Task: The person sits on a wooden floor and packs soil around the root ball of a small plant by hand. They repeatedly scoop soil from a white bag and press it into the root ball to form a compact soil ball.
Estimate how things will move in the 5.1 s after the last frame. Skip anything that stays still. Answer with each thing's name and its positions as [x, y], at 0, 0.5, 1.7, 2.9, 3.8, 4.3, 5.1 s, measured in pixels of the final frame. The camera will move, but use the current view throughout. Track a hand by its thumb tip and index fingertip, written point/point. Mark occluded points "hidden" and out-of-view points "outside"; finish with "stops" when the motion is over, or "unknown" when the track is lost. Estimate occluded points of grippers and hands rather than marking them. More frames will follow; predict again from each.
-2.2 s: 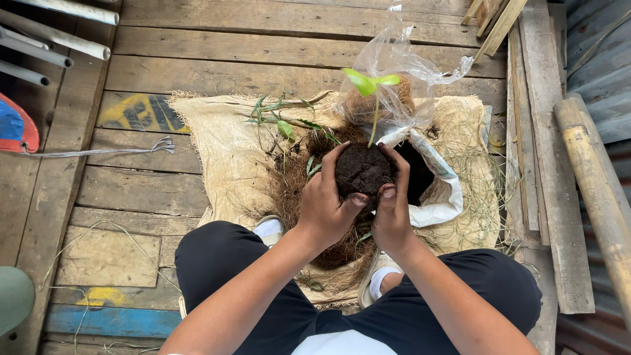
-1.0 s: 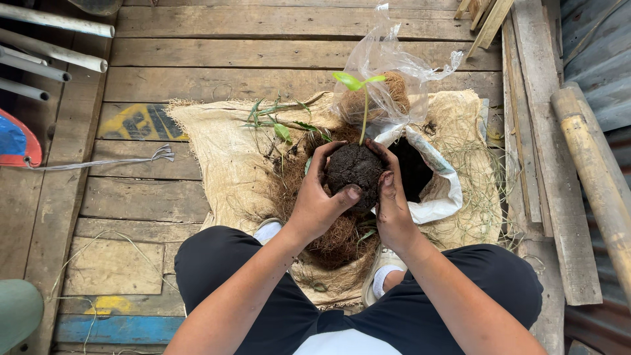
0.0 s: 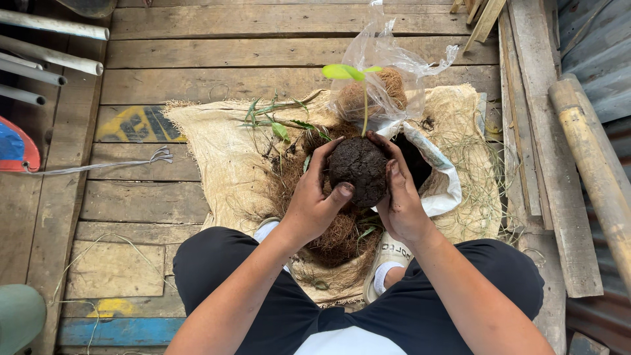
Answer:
soil ball with small green plant: [358, 170] [353, 169] [355, 175] [351, 183] [358, 186] stops
left hand: [350, 190]/[338, 141] [370, 206]/[335, 141] [363, 204]/[340, 147] [337, 195]/[341, 152] [348, 196]/[346, 158] [347, 202]/[344, 162] [357, 212]/[346, 164]
right hand: [396, 163]/[372, 138] [375, 177]/[367, 136] [363, 189]/[369, 145] [392, 195]/[365, 149] [359, 205]/[367, 158] [371, 201]/[365, 168] [361, 198]/[362, 168]

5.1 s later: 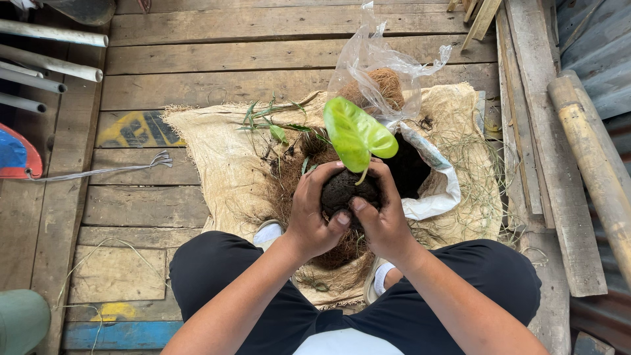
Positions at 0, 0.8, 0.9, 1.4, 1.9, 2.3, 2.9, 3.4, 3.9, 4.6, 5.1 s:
soil ball with small green plant: [350, 193] [345, 200] [344, 203] [324, 193] [327, 192] [338, 181] [325, 186] [323, 187] [318, 180] [320, 180] [326, 173]
left hand: [349, 215]/[338, 166] [337, 203]/[338, 180] [341, 201]/[341, 179] [287, 179]/[321, 162] [284, 160]/[326, 160] [306, 162]/[326, 159] [294, 161]/[320, 162] [293, 166]/[320, 167] [289, 162]/[308, 153] [302, 162]/[310, 151] [328, 173]/[315, 144]
right hand: [353, 201]/[355, 170] [352, 207]/[352, 176] [351, 206]/[351, 174] [320, 219]/[337, 164] [328, 206]/[346, 144] [365, 176]/[348, 147] [330, 204]/[328, 186] [327, 209]/[330, 191] [320, 203]/[327, 187] [332, 197]/[328, 182] [338, 196]/[349, 179]

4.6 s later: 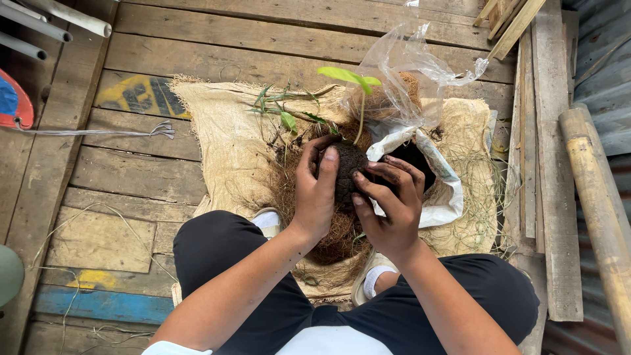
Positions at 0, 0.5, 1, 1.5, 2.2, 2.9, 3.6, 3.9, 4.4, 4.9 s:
soil ball with small green plant: [347, 172] [357, 166] [359, 172] [371, 170] [371, 170] [361, 170] [383, 172] [382, 164] [373, 168] [369, 170]
left hand: [333, 151]/[338, 141] [362, 166]/[347, 135] [354, 163]/[354, 139] [383, 205]/[359, 137] [374, 200]/[353, 137] [380, 202]/[350, 137] [351, 196]/[363, 137] [380, 191]/[355, 135] [380, 185]/[352, 135] [387, 204]/[353, 134]
right hand: [357, 192]/[358, 176] [364, 191]/[380, 175] [374, 205]/[383, 165] [374, 199]/[393, 159] [375, 199]/[412, 155] [361, 206]/[393, 163] [431, 158]/[391, 142] [412, 172]/[395, 136] [399, 194]/[393, 139] [417, 177]/[387, 145]

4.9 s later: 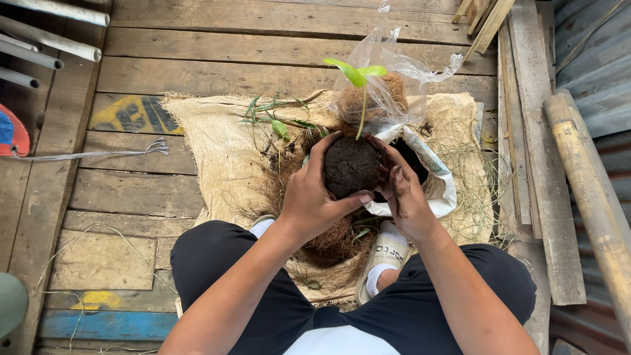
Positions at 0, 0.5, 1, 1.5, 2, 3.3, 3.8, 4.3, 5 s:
soil ball with small green plant: [354, 168] [361, 175] [356, 177] [358, 177] [352, 180] [357, 180] [358, 193] [341, 187] [329, 167]
left hand: [373, 198]/[337, 134] [373, 199]/[348, 143] [351, 175]/[346, 145] [376, 196]/[349, 147] [337, 177]/[342, 146] [353, 195]/[348, 147] [330, 198]/[354, 151] [297, 150]/[342, 154] [289, 142]/[326, 145]
right hand: [399, 170]/[371, 143] [395, 187]/[371, 148] [387, 184]/[367, 149] [398, 181]/[369, 148] [385, 181]/[359, 147] [381, 168]/[364, 147] [400, 177]/[371, 165] [390, 168]/[366, 140] [358, 170]/[356, 141]

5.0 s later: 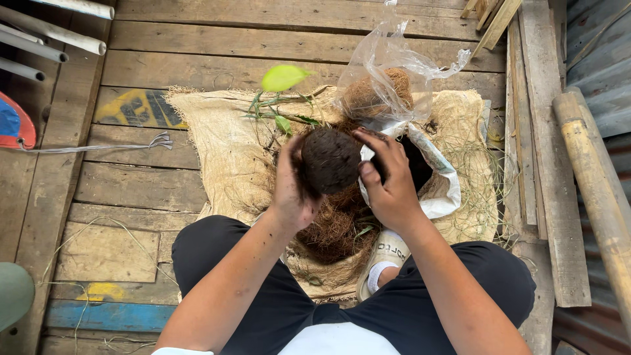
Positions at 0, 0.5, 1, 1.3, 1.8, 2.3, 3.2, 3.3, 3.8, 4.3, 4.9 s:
soil ball with small green plant: [330, 161] [325, 165] [331, 173] [333, 174] [336, 182] [334, 181] [381, 168] [382, 174] [373, 171] [385, 175] [387, 169]
left hand: [290, 135]/[327, 138] [287, 137]/[325, 142] [306, 149]/[321, 138] [312, 156]/[325, 141] [329, 177]/[334, 150] [321, 177]/[304, 138] [322, 157]/[334, 128] [334, 160]/[342, 130] [346, 166]/[358, 133] [371, 206]/[370, 147] [377, 202]/[368, 140]
right hand: [360, 164]/[358, 134] [352, 180]/[353, 149] [343, 190]/[351, 154] [357, 187]/[355, 153] [363, 191]/[364, 164] [358, 194]/[354, 159] [424, 161]/[382, 132] [433, 162]/[386, 134] [419, 151]/[368, 146] [422, 161]/[386, 146] [432, 149]/[387, 141]

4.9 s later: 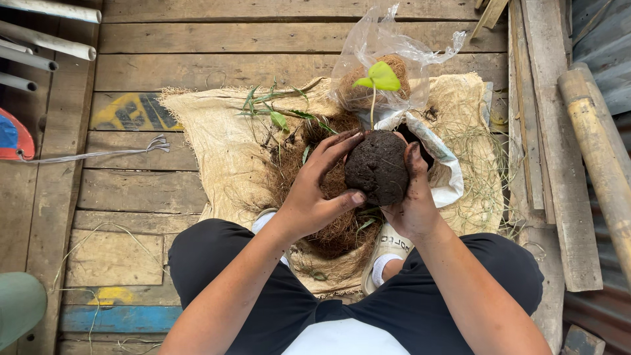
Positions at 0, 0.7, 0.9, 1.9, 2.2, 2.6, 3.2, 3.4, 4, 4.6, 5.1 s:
soil ball with small green plant: [378, 168] [375, 165] [379, 161] [425, 138] [418, 141] [389, 164] [372, 172] [372, 174] [373, 175] [373, 177] [368, 188]
left hand: [367, 202]/[357, 139] [369, 198]/[355, 134] [365, 192]/[349, 132] [362, 204]/[358, 197] [346, 193]/[350, 164] [361, 195]/[341, 142] [360, 203]/[347, 142] [359, 205]/[348, 145] [355, 193]/[347, 146] [354, 189]/[341, 135] [336, 205]/[346, 137]
right hand: [422, 146]/[377, 138] [414, 151]/[382, 134] [422, 150]/[389, 129] [468, 138]/[442, 109] [463, 136]/[426, 111] [432, 149]/[393, 128] [402, 161]/[377, 139] [405, 164]/[380, 137] [404, 165]/[378, 140] [404, 170]/[378, 143] [392, 194]/[375, 147]

